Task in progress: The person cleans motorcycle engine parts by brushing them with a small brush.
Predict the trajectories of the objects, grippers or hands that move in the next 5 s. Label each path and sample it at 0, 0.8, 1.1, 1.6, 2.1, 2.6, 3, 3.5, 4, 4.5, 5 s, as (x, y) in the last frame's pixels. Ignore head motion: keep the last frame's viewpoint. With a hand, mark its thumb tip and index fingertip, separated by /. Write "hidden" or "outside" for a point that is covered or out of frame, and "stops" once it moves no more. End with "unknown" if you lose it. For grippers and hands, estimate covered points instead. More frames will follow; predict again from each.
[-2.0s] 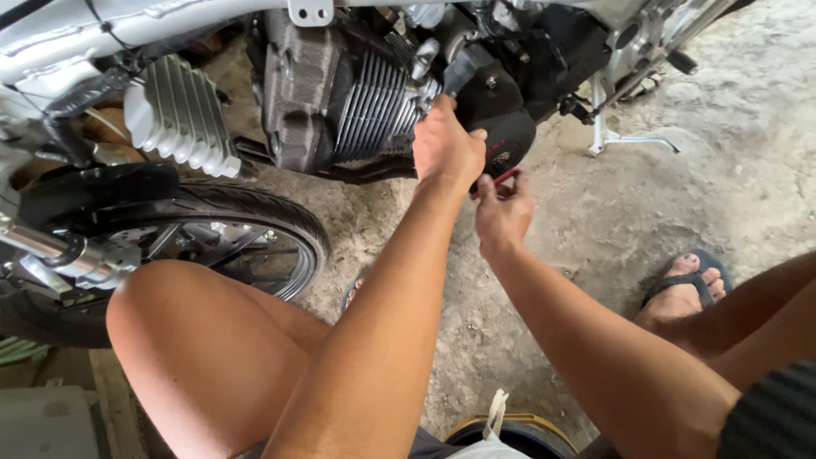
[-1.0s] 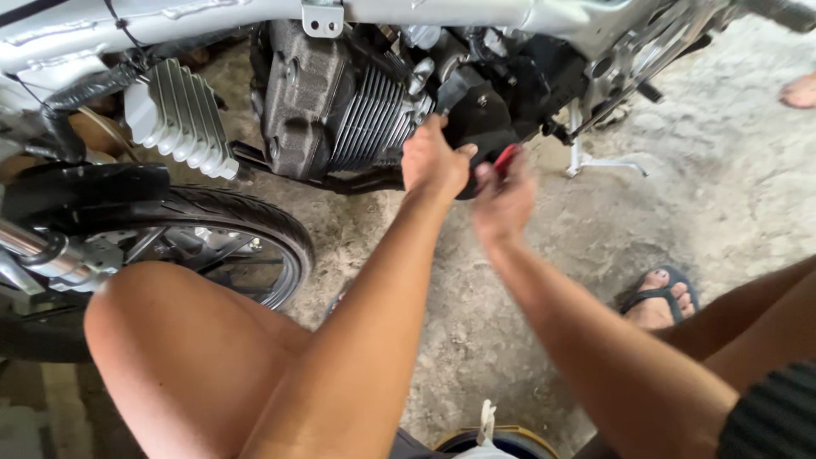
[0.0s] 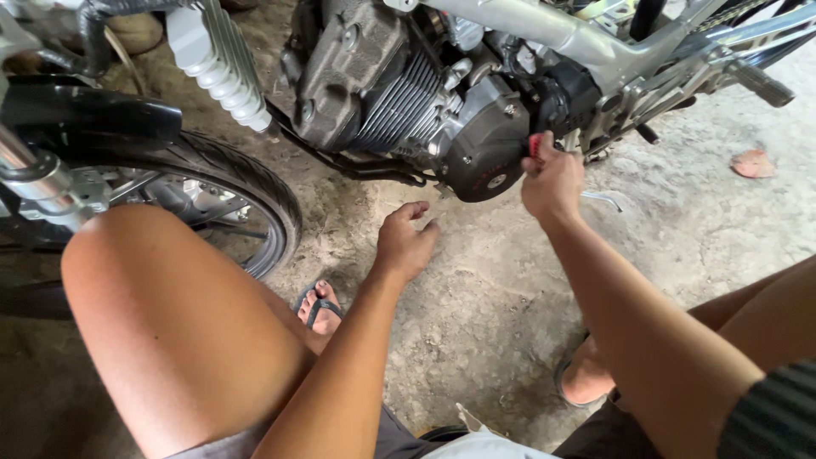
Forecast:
small red brush: (534, 145) (475, 112) (444, 145) (437, 148) (440, 155) (439, 163) (440, 179) (448, 170) (510, 136) (538, 136) (524, 135)
left hand: (436, 221)/(424, 203) (430, 216)/(422, 201) (432, 216)/(422, 202) (428, 216)/(419, 201) (428, 218)/(420, 203) (430, 223)/(421, 209) (430, 223)/(421, 208) (430, 225)/(422, 209) (433, 229)/(426, 214) (439, 235)/(431, 220) (440, 239)/(432, 225)
right hand: (531, 164)/(537, 137) (498, 126)/(460, 124) (457, 162)/(443, 156) (447, 161)/(437, 157) (444, 168)/(446, 159) (443, 175)/(440, 169) (434, 181)/(445, 171) (463, 185)/(435, 178) (514, 148)/(514, 140) (528, 149)/(535, 131) (537, 130)/(536, 132)

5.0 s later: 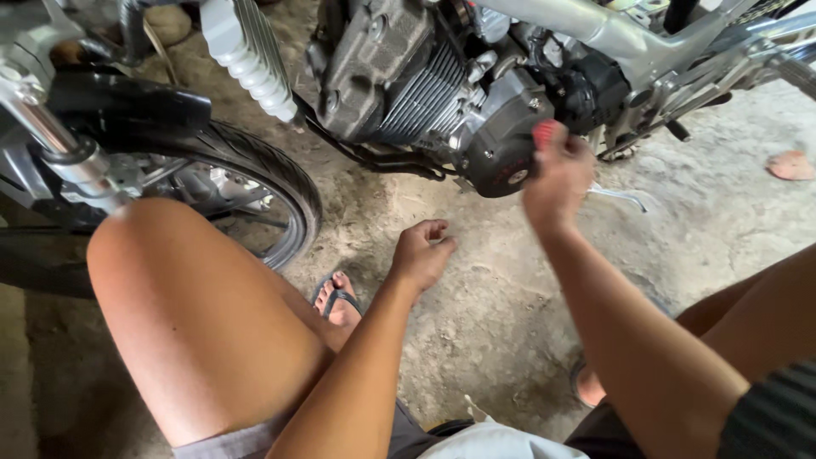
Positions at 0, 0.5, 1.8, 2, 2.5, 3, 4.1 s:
small red brush: (543, 135) (562, 152) (551, 158) (539, 141) (556, 105) (541, 91) (546, 96)
left hand: (455, 240)/(447, 225) (463, 241)/(456, 227) (464, 237)/(457, 224) (464, 238)/(458, 224) (466, 234)/(462, 220) (495, 180)/(471, 134) (496, 191)/(490, 143)
right hand: (557, 131)/(556, 133) (554, 179)/(553, 153) (541, 156)/(536, 151) (541, 156)/(539, 145) (562, 126)/(557, 93) (560, 128)/(540, 85) (553, 118)/(546, 92)

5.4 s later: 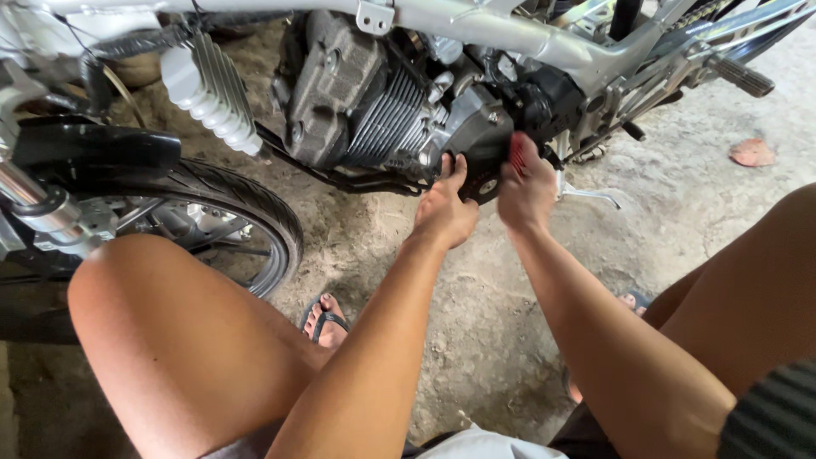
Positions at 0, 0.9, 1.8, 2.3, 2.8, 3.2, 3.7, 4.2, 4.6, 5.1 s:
small red brush: (518, 152) (504, 171) (495, 158) (486, 153) (499, 162) (481, 155) (503, 158) (520, 147) (469, 144) (431, 146)
left hand: (471, 206)/(458, 155) (468, 210)/(460, 162) (452, 204)/(461, 161) (447, 201)/(457, 162) (446, 205)/(457, 161) (449, 204)/(457, 161) (443, 217)/(445, 167) (441, 219)/(445, 169) (435, 223)/(442, 183) (411, 228)/(408, 191)
right hand: (511, 170)/(518, 138) (487, 178)/(516, 158) (479, 165)/(509, 143) (472, 166)/(497, 141) (487, 175)/(508, 149) (481, 170)/(485, 157) (494, 172)/(501, 166) (518, 161)/(515, 144) (473, 162)/(469, 129) (440, 165)/(444, 161)

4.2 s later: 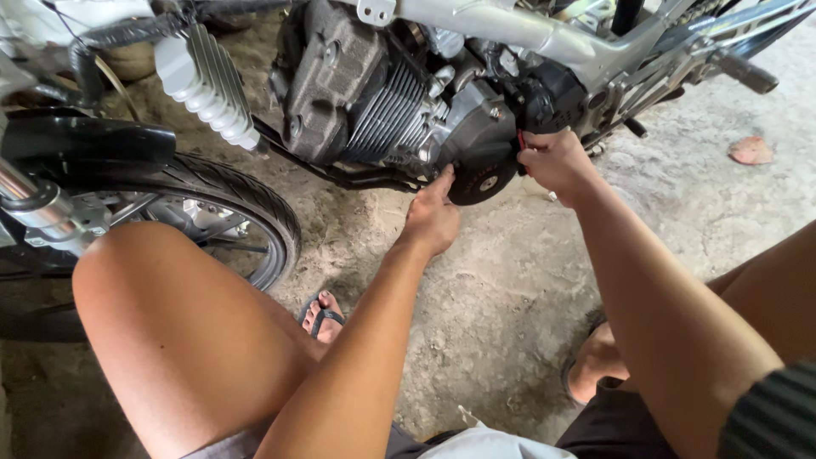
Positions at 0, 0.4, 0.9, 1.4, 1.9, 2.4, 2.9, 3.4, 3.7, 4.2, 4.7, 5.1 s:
small red brush: (522, 142) (473, 137) (434, 139) (423, 149) (424, 159) (425, 155) (426, 164) (434, 162) (436, 155) (434, 156) (425, 168) (448, 138)
left hand: (444, 212)/(447, 163) (437, 217)/(443, 176) (412, 221)/(409, 184) (413, 226)/(409, 191) (410, 225)/(404, 194) (410, 226)/(404, 196) (412, 228)/(407, 194) (414, 230)/(408, 197) stops
right hand: (520, 155)/(516, 138) (476, 155)/(473, 122) (442, 158)/(446, 154) (439, 167)/(430, 155) (441, 173)/(424, 176) (464, 165)/(428, 176) (460, 166)/(424, 188) (476, 161)/(434, 187) (445, 174)/(442, 160) (445, 171)/(435, 165) (453, 175)/(420, 188) (450, 158)/(451, 151)

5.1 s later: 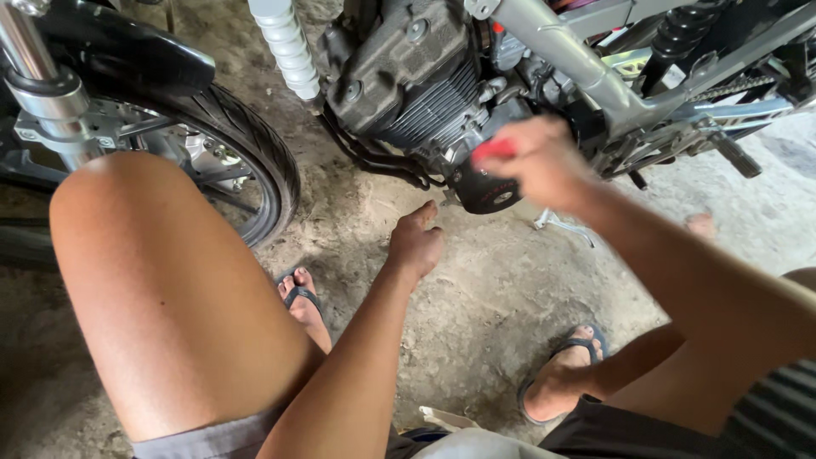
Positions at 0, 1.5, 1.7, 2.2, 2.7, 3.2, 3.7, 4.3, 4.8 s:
small red brush: (493, 152) (469, 165) (488, 146) (499, 134) (508, 133) (521, 126) (515, 125) (475, 166) (513, 175)
left hand: (435, 233)/(432, 204) (436, 237)/(432, 207) (434, 238)/(430, 210) (433, 238)/(430, 209) (433, 241)/(429, 213) (435, 244)/(431, 216) (438, 243)/(434, 215) (456, 231)/(451, 198) (519, 192)/(506, 170)
right hand: (491, 170)/(492, 164) (470, 182)/(471, 173) (513, 171)/(474, 163) (519, 161)/(488, 158) (534, 158)/(489, 149) (540, 151)/(496, 137) (536, 151)/(497, 139) (484, 185)/(470, 180) (528, 182)/(509, 158)

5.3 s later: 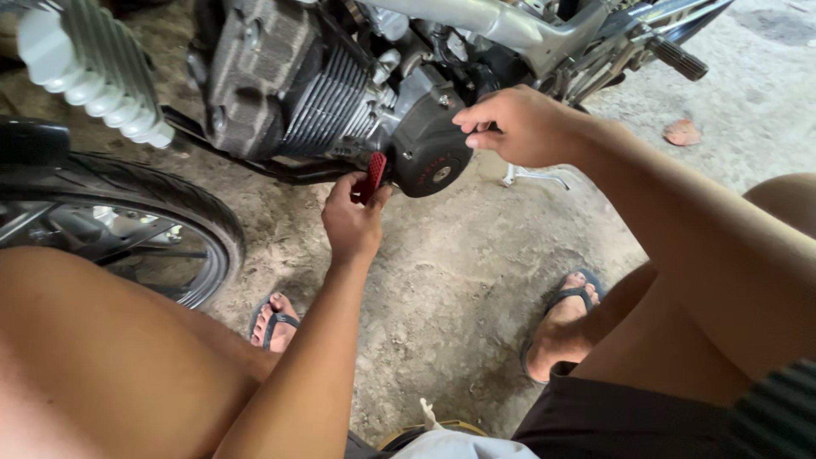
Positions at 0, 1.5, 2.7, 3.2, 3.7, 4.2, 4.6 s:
small red brush: (374, 175) (379, 143) (395, 134) (407, 111) (418, 92) (423, 88) (450, 98)
left hand: (390, 188)/(369, 178) (391, 146)/(389, 152) (408, 150)/(397, 157) (413, 132)/(398, 123) (423, 114)/(408, 107) (427, 111)/(413, 105) (443, 124)/(433, 110)
right hand: (471, 142)/(453, 121) (482, 155)/(465, 135) (489, 158)/(469, 139) (491, 163)/(470, 143) (492, 174)/(469, 154) (496, 177)/(474, 156) (498, 178)/(476, 160)

